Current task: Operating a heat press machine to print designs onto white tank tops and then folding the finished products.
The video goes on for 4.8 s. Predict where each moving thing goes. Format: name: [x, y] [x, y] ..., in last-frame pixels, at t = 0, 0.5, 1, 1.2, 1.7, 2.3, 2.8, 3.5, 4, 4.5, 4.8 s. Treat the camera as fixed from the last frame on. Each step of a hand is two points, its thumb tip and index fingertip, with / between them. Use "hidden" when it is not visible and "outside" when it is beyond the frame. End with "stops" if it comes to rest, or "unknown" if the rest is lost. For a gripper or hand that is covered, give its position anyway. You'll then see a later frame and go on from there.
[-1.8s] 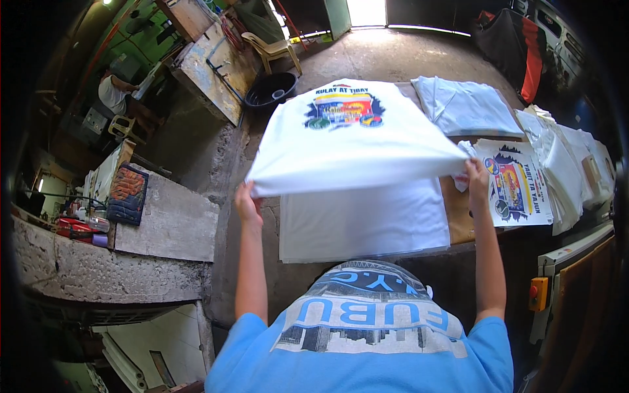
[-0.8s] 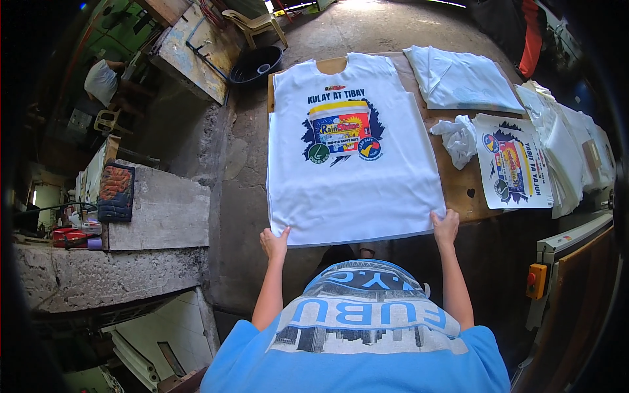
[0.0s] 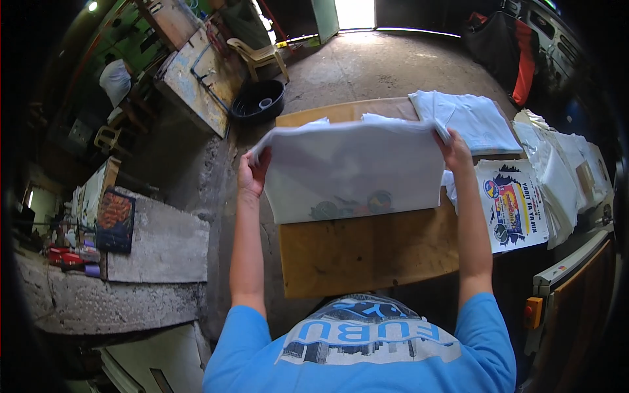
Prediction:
white tank top with colorful print: [354, 169] [350, 165] [349, 159] stops
left hand: [241, 157]/[248, 155] [275, 211]/[272, 215] [274, 204]/[266, 202] [321, 218]/[317, 207] [451, 357]/[457, 358] outside outside outside outside outside outside
right hand: [443, 130]/[437, 130] [417, 196]/[413, 204] [407, 206]/[408, 208] [394, 272]/[393, 273] outside outside outside outside outside outside outside

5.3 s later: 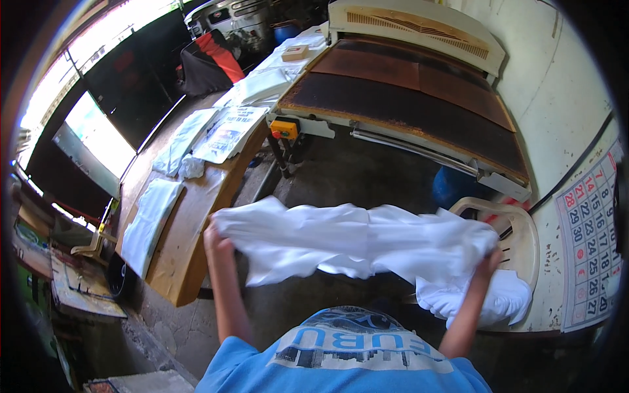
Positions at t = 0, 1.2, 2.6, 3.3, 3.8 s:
plain white tank top: [295, 241] [296, 113] [351, 126] [345, 47] [366, 62]
plain white tank top: [432, 244] [474, 138] stops
left hand: [217, 218]/[225, 217] [279, 58]/[284, 58] [299, 110]/[300, 116] [268, 11]/[274, 11] [308, 13]/[307, 11]
right hand: [484, 245]/[483, 238] [329, 133]/[322, 125] [421, 125]/[421, 126] [461, 16]/[456, 15] [434, 16]/[432, 17]

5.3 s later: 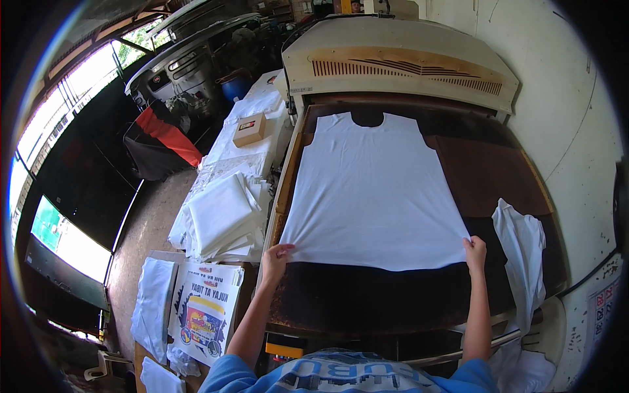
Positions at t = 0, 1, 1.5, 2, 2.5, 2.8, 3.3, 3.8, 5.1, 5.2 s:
plain white tank top: [521, 255] [521, 255] [521, 255] [561, 277] [565, 278] [556, 222] [532, 209] [509, 115] [505, 203] [502, 203]
left hand: [285, 253]/[291, 246] [317, 297]/[322, 293] [421, 342]/[424, 339] [514, 316]/[510, 320] [557, 228]/[557, 214] [578, 188]/[570, 147] [500, 131]/[491, 119] [479, 103]/[468, 82] [473, 251]/[471, 249] [471, 255]/[468, 252]
right hand: [465, 240]/[468, 247] [476, 331]/[478, 332] [525, 338]/[526, 337] [525, 307]/[527, 307] [595, 276]/[593, 271] unknown

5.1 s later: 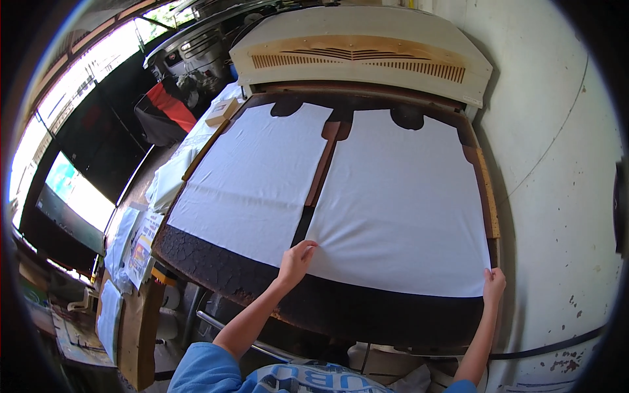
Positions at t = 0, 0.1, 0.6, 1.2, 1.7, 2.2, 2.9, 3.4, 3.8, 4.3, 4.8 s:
printed transfer paper sheet: [143, 246] [143, 246] [143, 246] [143, 246] [140, 249] [143, 246] [134, 185] [247, 152] [264, 161] [260, 159] [256, 159]
left hand: [312, 249]/[314, 245] [311, 252]/[312, 248] [224, 301]/[223, 293] [146, 337]/[145, 333] [143, 288]/[138, 282] [140, 274]/[140, 275] [97, 200]/[96, 192] [208, 178]/[210, 183] [223, 180]/[224, 176] [219, 181]/[222, 175] [216, 190]/[219, 184]
right hand: [488, 270]/[490, 275] [486, 271]/[489, 275] [426, 275]/[429, 267] [203, 281]/[201, 276] [183, 233]/[181, 230] [161, 237]/[160, 236] [140, 191]/[147, 181] [266, 186]/[271, 184] [290, 187]/[298, 182] [289, 187]/[296, 182] [291, 194]/[294, 195]

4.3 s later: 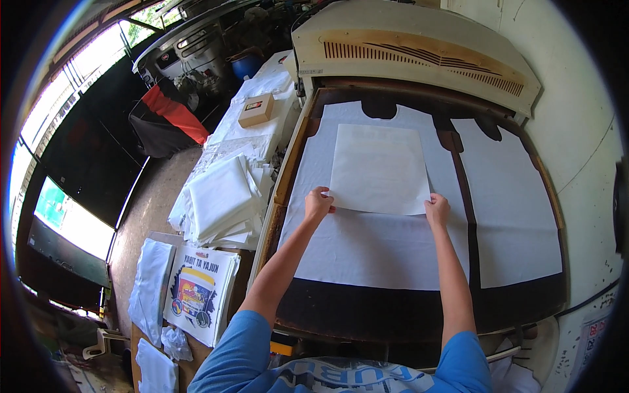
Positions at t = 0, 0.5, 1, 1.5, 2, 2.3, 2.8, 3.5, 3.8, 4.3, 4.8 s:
printed transfer paper sheet: [199, 292] [199, 292] [199, 292] [199, 292] [196, 292] [194, 292] [192, 293] [186, 315] outside [489, 389] [579, 251]
left hand: [330, 199]/[328, 190] [332, 211]/[332, 203] [333, 211]/[332, 202] [239, 274]/[233, 265] [223, 333]/[219, 319] [224, 324]/[220, 320] [216, 322]/[215, 319] [170, 312]/[171, 310] outside outside/[464, 392] [547, 254]/[539, 242]
right hand: [427, 201]/[431, 195] [431, 209]/[435, 210] [431, 206]/[435, 207] [437, 218]/[440, 220] [388, 290]/[391, 294] [381, 319]/[384, 322] [392, 349]/[395, 349] [389, 380]/[388, 377] outside [517, 363]/[487, 356] [595, 251]/[598, 229]

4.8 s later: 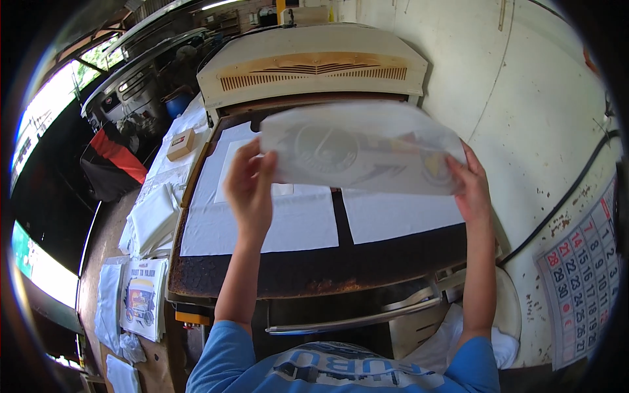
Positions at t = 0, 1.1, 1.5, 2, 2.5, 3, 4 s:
printed transfer paper sheet: [362, 149] [394, 157] [390, 154] stops
dark heat press tray with metal handle: [334, 201] [334, 201] [334, 201] [334, 201] [334, 201] [334, 201] [325, 186]
left hand: [272, 156]/[272, 153] [361, 184]/[357, 179] [358, 180]/[358, 178] [358, 180]/[356, 177] [367, 189]/[362, 181] [321, 294]/[321, 289] [298, 291]/[299, 289]
right hand: [451, 158]/[452, 138] [430, 174]/[430, 168] [428, 171]/[427, 167] [428, 172]/[428, 168] [432, 175]/[432, 173] [422, 258]/[419, 256] [397, 276]/[396, 274]

